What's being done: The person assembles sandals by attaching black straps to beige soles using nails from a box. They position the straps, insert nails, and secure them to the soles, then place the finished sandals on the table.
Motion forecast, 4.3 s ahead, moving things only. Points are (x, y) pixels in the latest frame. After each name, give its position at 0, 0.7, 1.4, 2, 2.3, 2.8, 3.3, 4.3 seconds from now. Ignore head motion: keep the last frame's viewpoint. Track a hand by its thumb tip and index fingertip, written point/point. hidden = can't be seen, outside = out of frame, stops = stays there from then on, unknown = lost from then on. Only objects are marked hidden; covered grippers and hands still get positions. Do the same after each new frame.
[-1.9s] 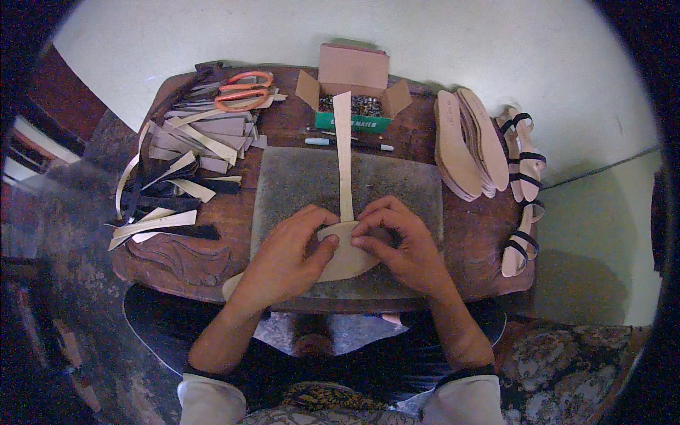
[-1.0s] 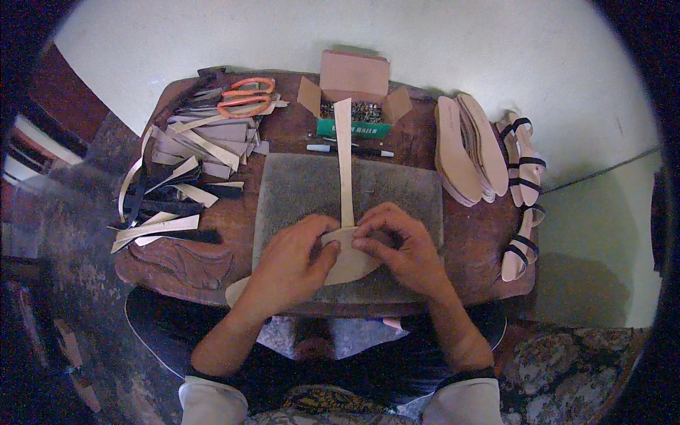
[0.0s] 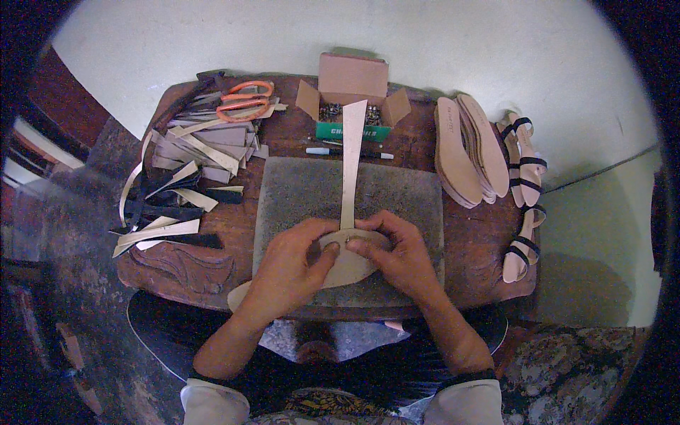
black strap with cream backing: (351, 168) (356, 177) (357, 197) (359, 173) (367, 178) (351, 167) (357, 165) (359, 175)
left hand: (334, 250)/(335, 228) (339, 244)/(338, 228) (340, 244)/(335, 233) (341, 243)/(336, 232) (342, 241)/(338, 233) (341, 241)/(337, 233) (347, 242)/(337, 237) (348, 249)/(347, 243)
right hand: (350, 248)/(357, 231) (353, 246)/(359, 233) (354, 243)/(360, 237) (354, 239)/(355, 229) (353, 241)/(355, 232) (358, 241)/(355, 230) (359, 245)/(353, 229) (366, 230)/(360, 217)

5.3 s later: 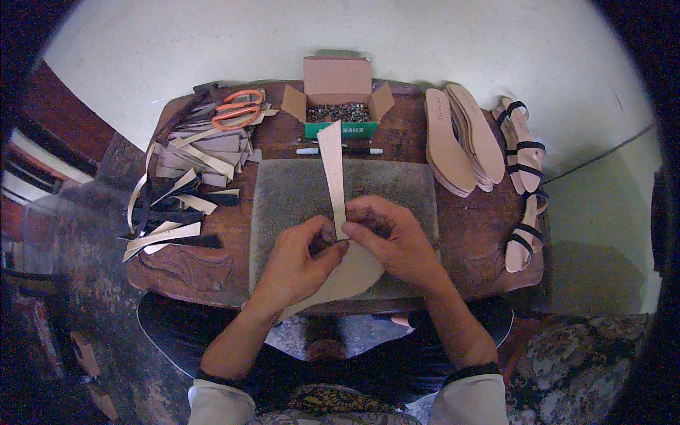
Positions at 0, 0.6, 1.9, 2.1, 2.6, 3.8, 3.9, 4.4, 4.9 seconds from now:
beige sandal sole: (340, 282) (327, 280) (320, 229) (322, 241) (361, 258) (371, 274) (371, 276) (370, 275) (366, 282)
black strap with cream backing: (335, 181) (368, 241) (330, 247) (339, 256) (351, 248) (347, 263) (347, 265) (344, 265) (337, 271)
round-headed metal nail: hidden hidden (284, 250) (293, 270) (325, 277) hidden hidden hidden hidden
left hand: (342, 248)/(337, 240) (330, 238)/(330, 225) (304, 264)/(272, 215) (272, 255)/(273, 213) (314, 260)/(312, 245) (332, 257)/(333, 236) stops
right hand: (349, 229)/(344, 211) (378, 258)/(345, 228) (357, 236)/(354, 199) (365, 238)/(355, 209) (369, 226)/(357, 208) (356, 239)/(350, 232) (354, 237)/(350, 228) (353, 245)/(351, 236) (352, 250)/(350, 245)

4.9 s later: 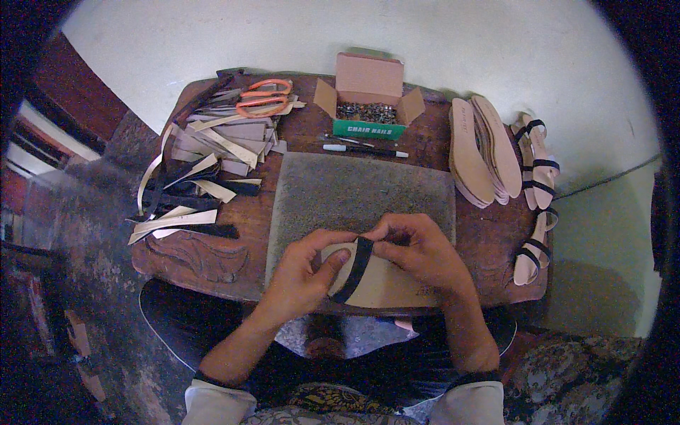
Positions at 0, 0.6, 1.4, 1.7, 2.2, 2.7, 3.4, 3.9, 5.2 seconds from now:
beige sandal sole: (385, 284) (380, 279) (378, 263) (375, 254) (360, 239) (356, 244) (363, 252) (369, 256) (368, 259)
black strap with cream backing: (357, 271) (353, 266) (336, 259) (342, 254) (380, 234) (376, 239) (386, 246) (393, 250) (391, 254)
round-headed metal nail: hidden hidden hidden (382, 201) (378, 216) (372, 218) (376, 226) (382, 228) hidden
left hand: (348, 255)/(353, 236) (341, 250)/(344, 235) (324, 243)/(327, 230) (327, 239)/(326, 228) (356, 222)/(354, 204) (355, 231)/(353, 209) (367, 241)/(360, 215) (370, 241)/(364, 220) (368, 241)/(363, 222)
right hand: (374, 250)/(372, 246) (368, 248)/(365, 233) (398, 200)/(393, 188) (390, 206)/(389, 197) (386, 228)/(385, 213) (378, 231)/(382, 218) (386, 237)/(378, 204) (391, 235)/(384, 209) (396, 234)/(389, 223)

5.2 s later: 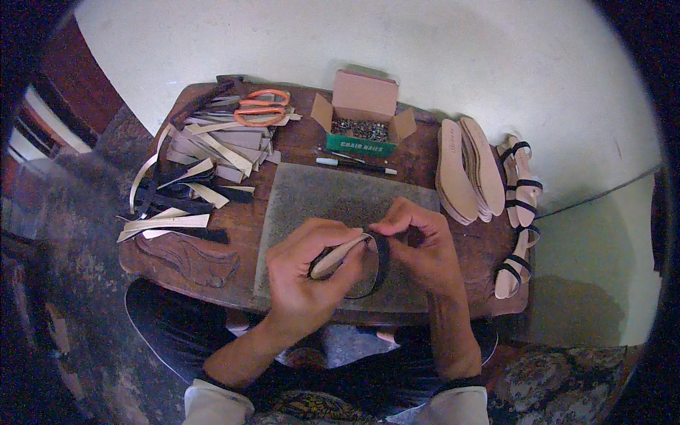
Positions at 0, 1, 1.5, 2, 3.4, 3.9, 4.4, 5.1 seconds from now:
beige sandal sole: (359, 268) (384, 264) (364, 239) (368, 223) (371, 238) (364, 232) stops
black strap with cream backing: (382, 263) (407, 263) (379, 246) (353, 224) (338, 264) (330, 248) stops
long black strap with cream backing: (185, 232) (185, 232) (185, 232) (185, 232) (185, 232) (185, 232) (192, 230) (246, 235)
round-headed metal nail: hidden hidden (344, 275) (337, 256) hidden hidden hidden hidden
round-headed metal nail: hidden hidden (363, 215) (335, 195) hidden hidden hidden hidden
left hand: (359, 252)/(356, 233) (378, 254)/(381, 234) (349, 231)/(346, 219) (327, 206)/(327, 201) (324, 252)/(318, 250) (227, 235)/(226, 227) (172, 235)/(176, 245) (242, 234)/(250, 242)
right hand: (384, 246)/(378, 235) (402, 250)/(389, 225) (383, 235)/(378, 201) (386, 226)/(386, 199) (402, 230)/(410, 235) (304, 243)/(317, 236) (218, 241)/(221, 223) (290, 288)/(298, 268)

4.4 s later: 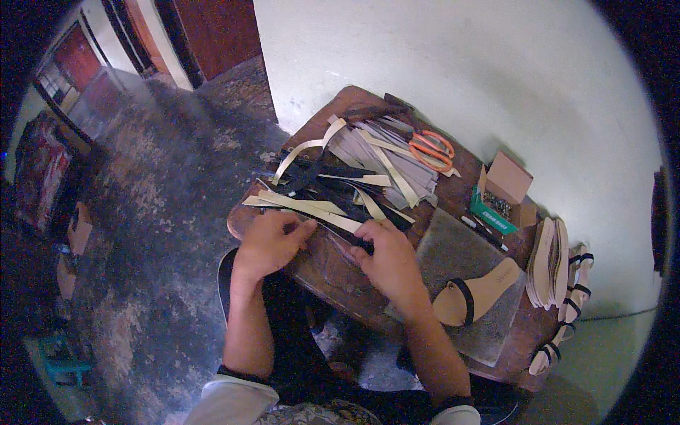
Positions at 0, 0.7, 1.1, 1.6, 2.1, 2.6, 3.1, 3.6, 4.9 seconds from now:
beige sandal sole: (480, 292) (480, 292) (480, 292) (480, 292) (480, 292) (478, 293) (481, 303) (472, 310) (472, 303)
black strap with cream backing: (466, 297) (466, 297) (466, 297) (466, 297) (466, 297) (459, 308) (465, 304) (459, 303) (444, 293)
long black strap with cream backing: (329, 227) (403, 259) (463, 275) (490, 315) (543, 284) (542, 274) (537, 254) (511, 259) (488, 232)
left hand: (312, 224)/(305, 233) (404, 258)/(402, 266) (467, 269)/(462, 277) (495, 304)/(484, 313) (465, 282)/(453, 270) (449, 322)/(458, 277) (456, 299)/(480, 286) (461, 296)/(475, 284) (448, 286)/(458, 274)
right hand: (355, 250)/(364, 234) (425, 316)/(439, 302) (468, 318)/(471, 307) (504, 294)/(510, 268) (507, 283)/(510, 277) (504, 285)/(509, 283) (503, 287)/(508, 278) (486, 297)/(490, 288) (513, 277)/(515, 264)

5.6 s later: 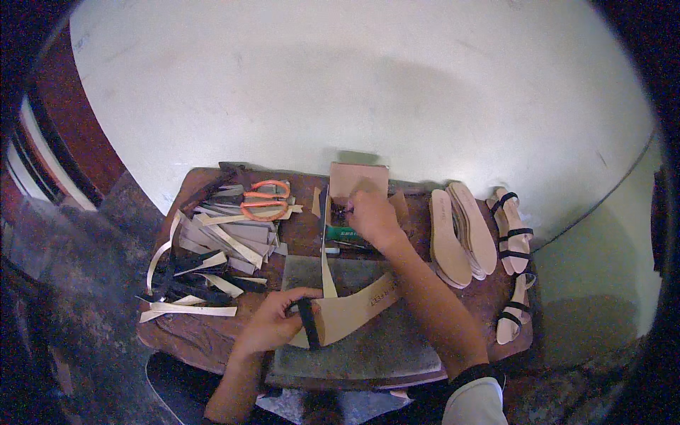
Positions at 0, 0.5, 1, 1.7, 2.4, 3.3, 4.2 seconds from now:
beige sandal sole: (351, 312) (350, 311) (362, 322) (361, 333) stops
black strap with cream backing: (309, 323) (312, 324) (323, 332) (331, 336) stops
long black strap with cream backing: (323, 242) (325, 241) (347, 251) (355, 259) (357, 261) (366, 267) (370, 269)
round-headed metal nail: hidden hidden (380, 289) (356, 321) (355, 319) (354, 323) (351, 325)
left hand: (310, 314)/(318, 297) (317, 312)/(321, 298) (331, 322)/(336, 306) (329, 328)/(343, 308) (335, 323)/(343, 305) (339, 325)/(345, 308) (346, 326)/(341, 312)
right hand: (354, 212)/(354, 209) (356, 211)/(359, 207) (385, 293)/(384, 280) (365, 328)/(363, 320) (363, 326)/(364, 320) (361, 327)/(362, 311) (362, 328)/(365, 317)

